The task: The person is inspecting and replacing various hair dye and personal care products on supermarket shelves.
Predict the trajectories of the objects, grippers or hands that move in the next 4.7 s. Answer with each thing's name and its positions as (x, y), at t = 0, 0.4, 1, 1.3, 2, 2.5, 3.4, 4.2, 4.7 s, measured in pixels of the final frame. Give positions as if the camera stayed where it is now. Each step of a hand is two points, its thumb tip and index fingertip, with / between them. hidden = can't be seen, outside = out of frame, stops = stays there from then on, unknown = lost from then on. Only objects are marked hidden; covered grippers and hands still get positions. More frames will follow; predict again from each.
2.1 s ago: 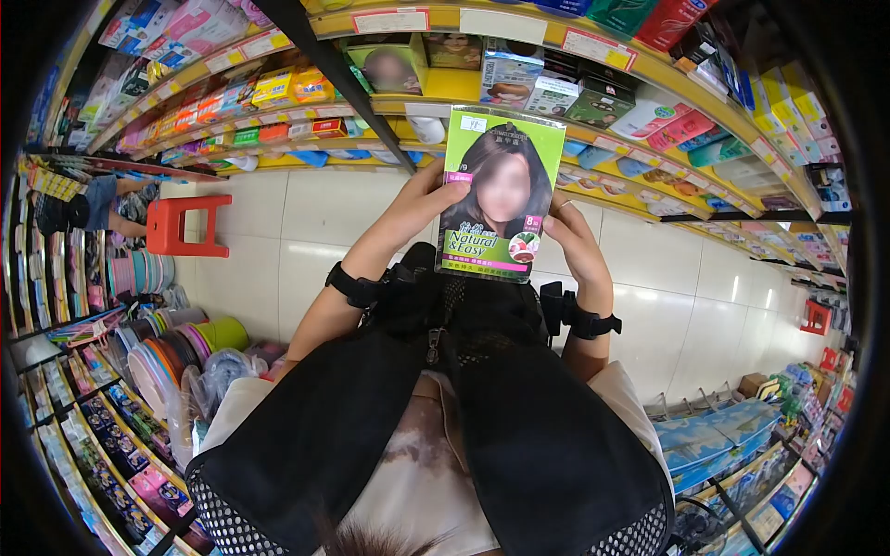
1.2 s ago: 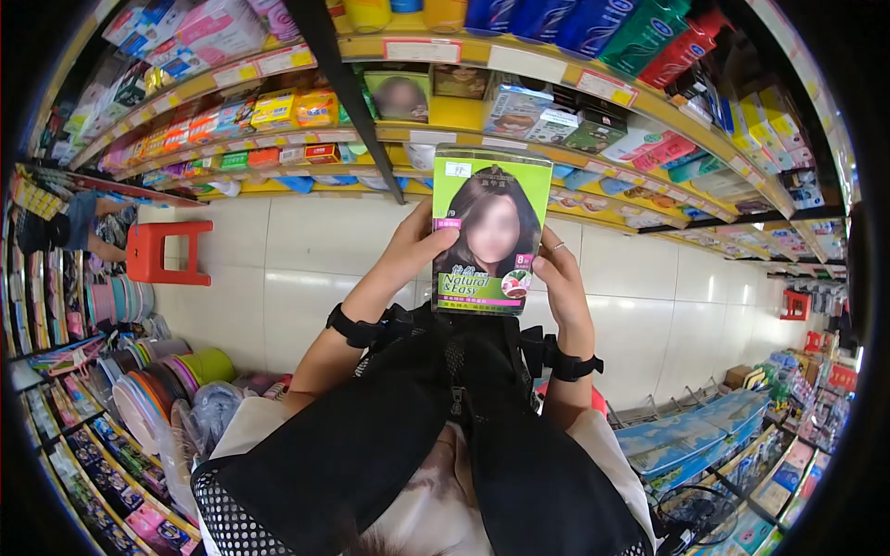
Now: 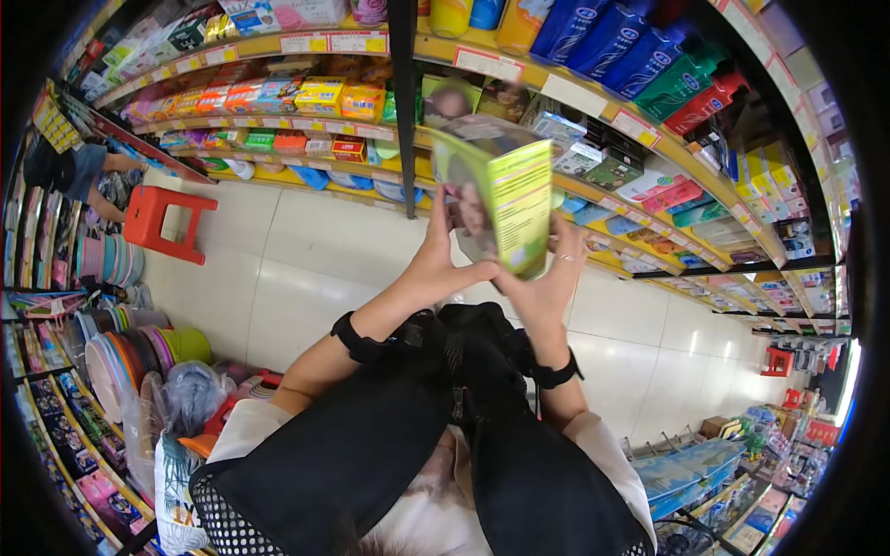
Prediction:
green hair dye box with black top: (496, 197) (472, 201) (472, 209) (458, 215) (499, 218) (496, 243) (505, 148) (513, 131) (513, 108)
left hand: (495, 262)/(450, 181) (447, 206)/(460, 187) (388, 177)/(461, 181) (409, 206)/(446, 187) (489, 267)/(456, 185) (456, 255)/(476, 191) (465, 164)/(484, 121) (477, 140)/(494, 96) (481, 114)/(488, 75)
right hand: (505, 249)/(558, 207) (507, 273)/(552, 218) (510, 268)/(522, 227) (498, 269)/(519, 220) (494, 237)/(510, 213) (504, 265)/(528, 220) (531, 178)/(538, 135) (536, 153)/(543, 111) (536, 124)/(547, 94)

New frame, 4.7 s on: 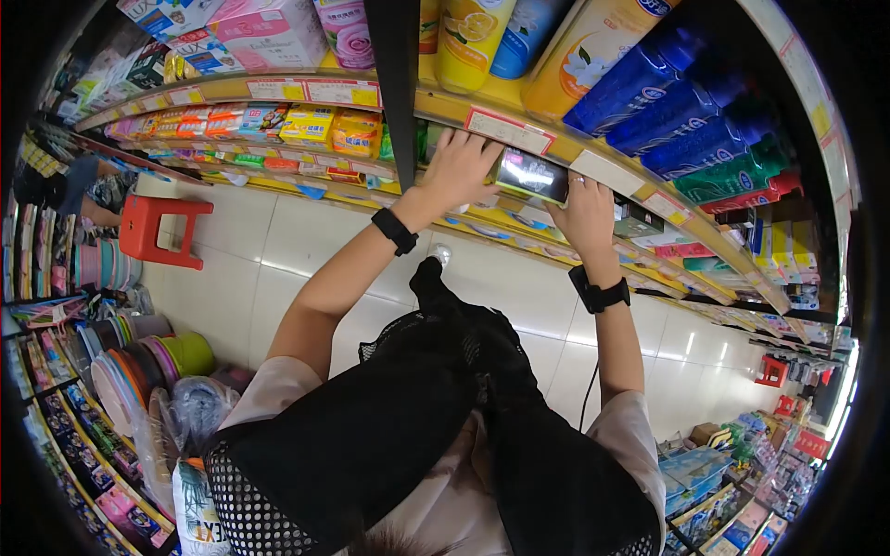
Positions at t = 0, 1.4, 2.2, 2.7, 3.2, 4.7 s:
green hair dye box with brown top: (442, 146) (442, 146) (465, 154) (461, 165) (455, 216) (496, 274)
left hand: (492, 182)/(503, 136) (476, 236)/(486, 214) (469, 150)/(459, 133) (447, 175)/(458, 151) (441, 202)/(419, 160) (470, 294)/(462, 232)
right hand: (554, 198)/(572, 163) (552, 153)/(561, 133) (552, 153)/(561, 134) (557, 148)/(562, 130) (543, 186)/(552, 165) (521, 302)/(521, 261)

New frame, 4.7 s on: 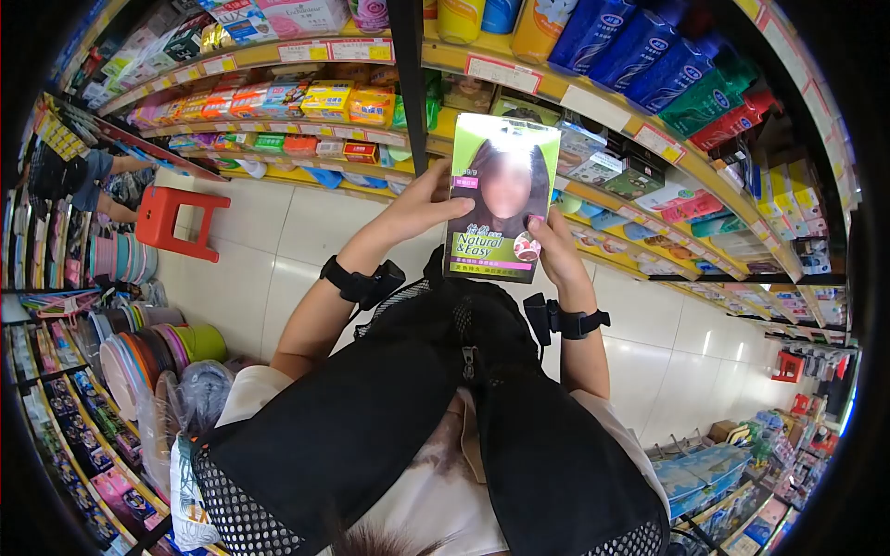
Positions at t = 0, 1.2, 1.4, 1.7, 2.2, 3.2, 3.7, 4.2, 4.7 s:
green hair dye box with brown top: (501, 199) (509, 237) (506, 229) (516, 225) (539, 224) (496, 213) stops
left hand: (474, 199)/(465, 155) (466, 241)/(477, 182) (462, 223)/(481, 200) (470, 221)/(489, 208) (512, 256)/(509, 158) (468, 173)/(471, 188) (469, 180)/(465, 186) (471, 198)/(465, 170) (466, 202)/(464, 160)
right hand: (525, 215)/(523, 186) (514, 250)/(536, 193) (526, 235)/(550, 202) (538, 229)/(560, 204) (521, 262)/(528, 215) (536, 202)/(521, 209) (540, 207)/(521, 217) (531, 235)/(538, 199) (527, 240)/(540, 191)

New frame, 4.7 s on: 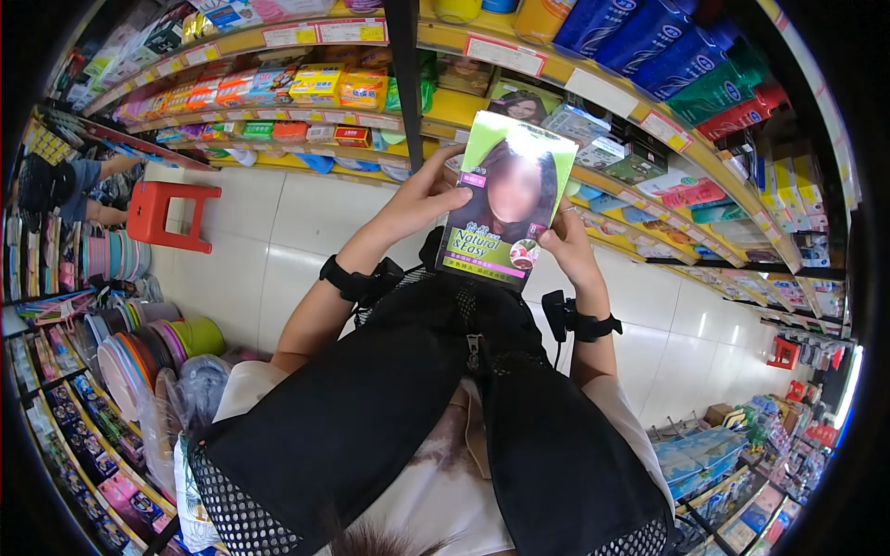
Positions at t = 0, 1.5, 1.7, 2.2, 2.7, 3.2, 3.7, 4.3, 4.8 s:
green hair dye box with brown top: (506, 202) (464, 216) (458, 207) (459, 154) (464, 131) (463, 97) (473, 90) (467, 95) (461, 94)
left hand: (468, 191)/(464, 146) (429, 209)/(419, 168) (421, 201)/(410, 165) (419, 185)/(411, 125) (418, 153)/(430, 98) (421, 99)/(432, 62) (451, 77)/(457, 63) (466, 56)/(471, 47) (455, 164)/(467, 127)
right hand: (531, 231)/(544, 178) (510, 219)/(503, 190) (514, 176)/(512, 154) (480, 174)/(487, 118) (485, 152)/(497, 107) (485, 115)/(491, 71) (482, 97)/(493, 63) (482, 82)/(491, 59) (525, 186)/(540, 157)

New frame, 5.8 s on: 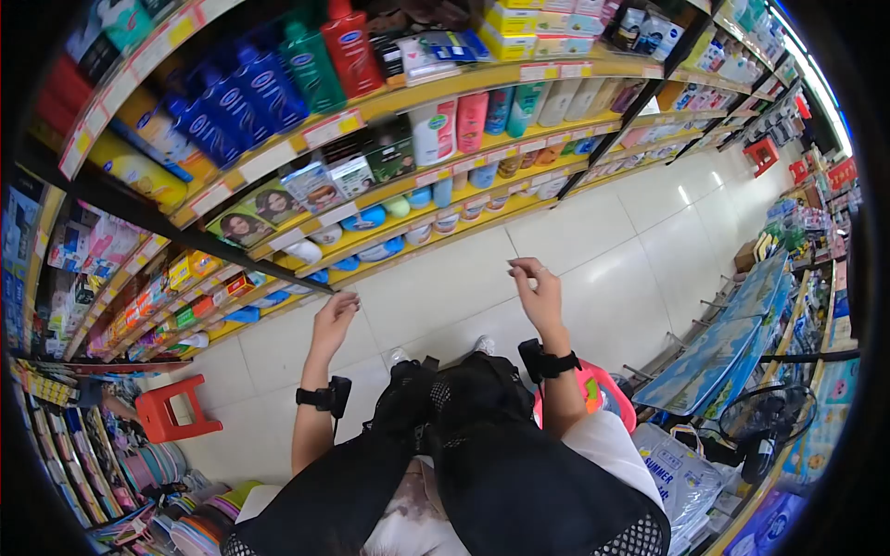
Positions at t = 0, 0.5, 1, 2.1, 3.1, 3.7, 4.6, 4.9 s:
pink bottle with flower label: (471, 122) (471, 122) (476, 126) (493, 123) (553, 170) (576, 164) (555, 178) (557, 178)
left hand: (344, 306)/(346, 296) (517, 227)/(514, 212) (502, 126)/(482, 100) (530, 101)/(508, 83) (586, 109)/(566, 108) (609, 123)/(585, 121) (567, 142)/(567, 139) (567, 142)/(569, 139)
right hand: (511, 265)/(506, 259) (637, 279)/(633, 274) (647, 250)/(644, 246) (644, 157)/(639, 155) (617, 165)/(589, 139) (628, 143)/(595, 149) (617, 170)/(593, 177) (618, 170)/(592, 177)

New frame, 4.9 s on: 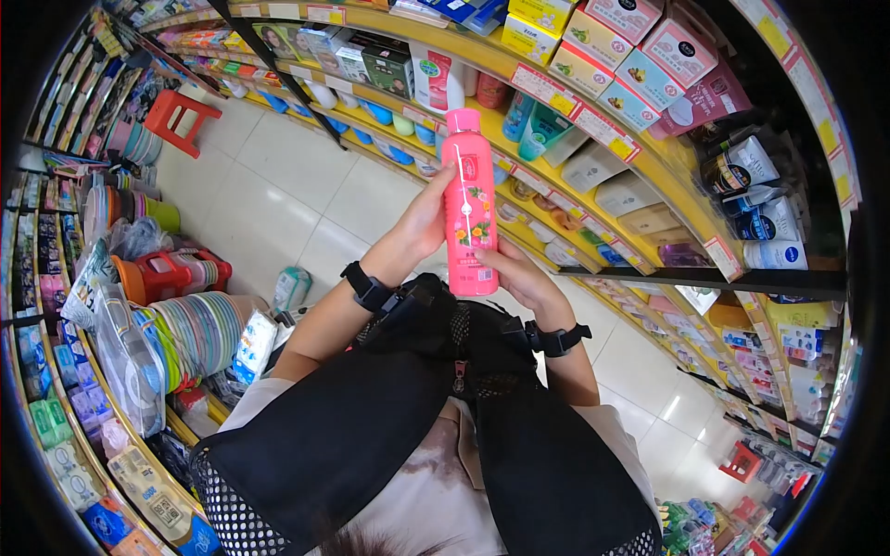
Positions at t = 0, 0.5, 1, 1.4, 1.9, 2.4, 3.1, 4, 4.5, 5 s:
pink bottle with flower label: (470, 206) (479, 210) (473, 212) (465, 220) (448, 185) (468, 141) (488, 107) (476, 102) stops
left hand: (451, 159)/(477, 166) (462, 160)/(491, 173) (456, 165)/(482, 173) (456, 180)/(473, 187) (463, 169)/(458, 152) (460, 167)/(466, 121) (475, 113)/(478, 81) (472, 98)/(473, 91) (453, 104)/(457, 74) (424, 133)/(433, 113)
right hand: (480, 245)/(468, 229) (487, 250)/(475, 234) (479, 252)/(469, 237) (476, 244)/(468, 239) (480, 211)/(484, 187) (446, 140)/(468, 117) (480, 111)/(493, 92) (481, 80)/(486, 81) (510, 130)/(514, 125) (516, 125)/(536, 107)

